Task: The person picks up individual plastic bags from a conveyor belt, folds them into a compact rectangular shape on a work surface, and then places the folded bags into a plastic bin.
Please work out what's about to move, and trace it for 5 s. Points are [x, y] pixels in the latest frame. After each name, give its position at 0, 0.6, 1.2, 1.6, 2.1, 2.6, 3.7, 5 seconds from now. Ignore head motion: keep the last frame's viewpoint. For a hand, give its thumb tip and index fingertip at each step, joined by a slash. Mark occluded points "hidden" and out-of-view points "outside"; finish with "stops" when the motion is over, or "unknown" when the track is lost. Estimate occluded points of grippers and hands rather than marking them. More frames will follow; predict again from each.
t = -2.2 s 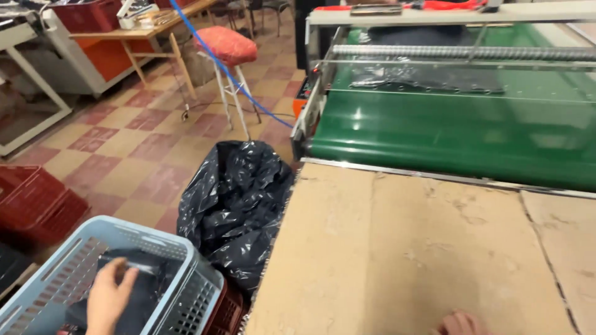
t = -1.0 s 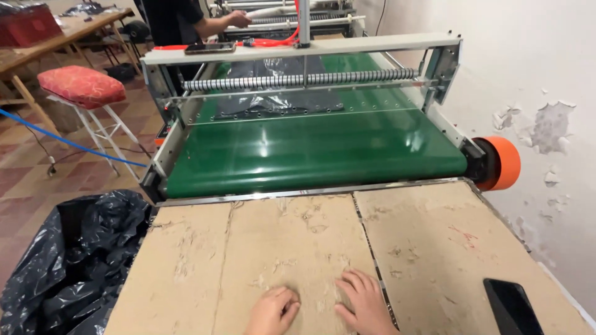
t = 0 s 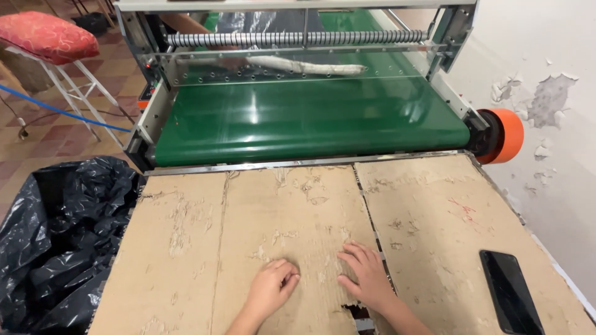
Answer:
left hand: [296, 276]/[293, 281] [295, 278]/[293, 282] [297, 276]/[297, 276] [296, 276]/[294, 277] [295, 276]/[293, 277] [296, 276]/[294, 278] [293, 277]/[291, 278] [267, 172]/[273, 180]

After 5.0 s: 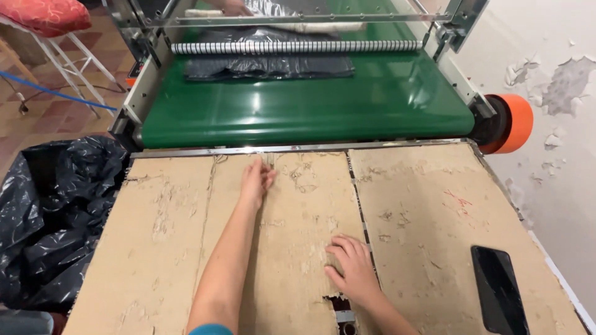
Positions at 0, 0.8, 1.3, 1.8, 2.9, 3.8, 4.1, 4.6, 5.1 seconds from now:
black plastic bag: [270, 51] [285, 127] [284, 275] outside [265, 234] [265, 260] [262, 251] [273, 260] [270, 305]
left hand: [258, 158]/[264, 167] [212, 171]/[219, 172] outside outside [109, 317]/outside [258, 246]/[250, 218] [258, 236]/[249, 211] [170, 188]/[201, 191] [152, 223]/[148, 216]
right hand: [326, 266]/[326, 251] [349, 242]/[352, 229] [391, 254]/[393, 239] outside [423, 298]/[432, 313] [334, 195]/[342, 186] [358, 167]/[374, 156] [378, 171]/[384, 158] [398, 233]/[390, 232]

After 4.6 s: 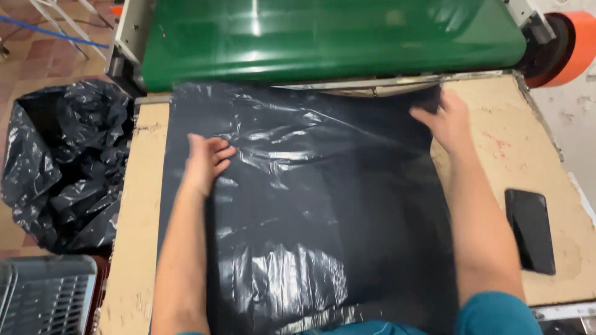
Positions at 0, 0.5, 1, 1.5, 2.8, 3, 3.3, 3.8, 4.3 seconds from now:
black plastic bag: [307, 209] [305, 243] [305, 245] [302, 209] [299, 215] [294, 215] [302, 205] [315, 262] [339, 224]
left hand: [190, 138]/[221, 139] [175, 174]/[169, 166] [275, 185]/[261, 162] [158, 139]/[154, 137] [266, 211]/[246, 182] [195, 234]/[169, 208] [210, 271]/[213, 258] [270, 224]/[287, 250] [276, 234]/[267, 244]
right hand: [416, 112]/[424, 98] [430, 179]/[423, 178] [322, 184]/[329, 153] [426, 117]/[423, 113] [334, 192]/[351, 165] [407, 189]/[431, 169] [284, 270]/[283, 231] [339, 296]/[332, 291] [380, 315]/[377, 310]

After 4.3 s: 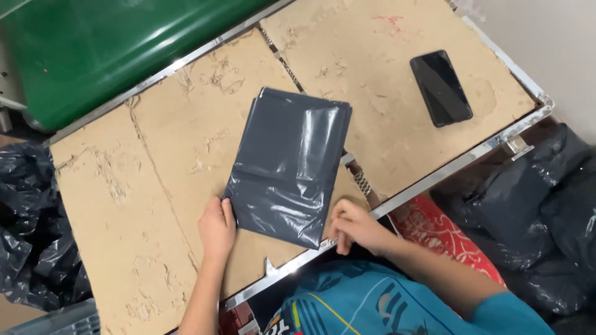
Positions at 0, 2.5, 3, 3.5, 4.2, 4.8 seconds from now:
black plastic bag: [289, 166] outside outside outside stops
left hand: [226, 199]/[224, 211] outside outside outside [116, 244]/[97, 229] [228, 162]/[224, 159]

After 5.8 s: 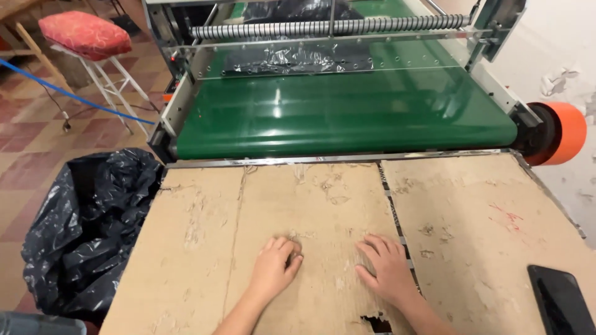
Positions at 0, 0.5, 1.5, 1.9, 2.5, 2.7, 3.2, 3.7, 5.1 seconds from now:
left hand: [300, 258]/[297, 255] [299, 258]/[297, 256] [299, 258]/[298, 256] [299, 258]/[297, 258] [299, 259]/[297, 258] [299, 258]/[298, 257] [299, 258]/[297, 257] [299, 259]/[298, 257] [294, 238]/[291, 231]

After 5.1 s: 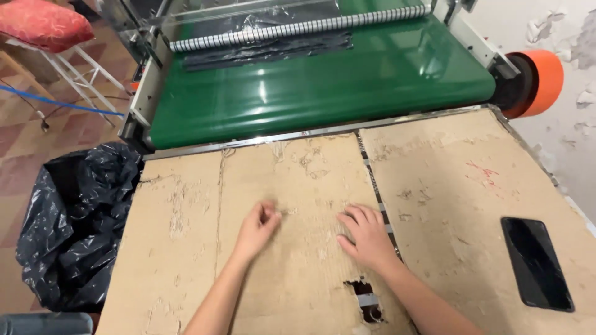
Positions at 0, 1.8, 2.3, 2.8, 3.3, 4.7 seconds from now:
black plastic bag: [268, 39] [284, 302] [282, 209] [283, 211] [297, 257] [278, 219]
left hand: [277, 214]/[274, 208] outside [151, 260]/[128, 249] [137, 300]/[135, 313] outside [300, 213]/[292, 191]
right hand: [337, 235]/[337, 216] outside [416, 224]/[422, 206] [432, 271]/[445, 246] [472, 329]/[481, 304] [367, 139]/[388, 126]

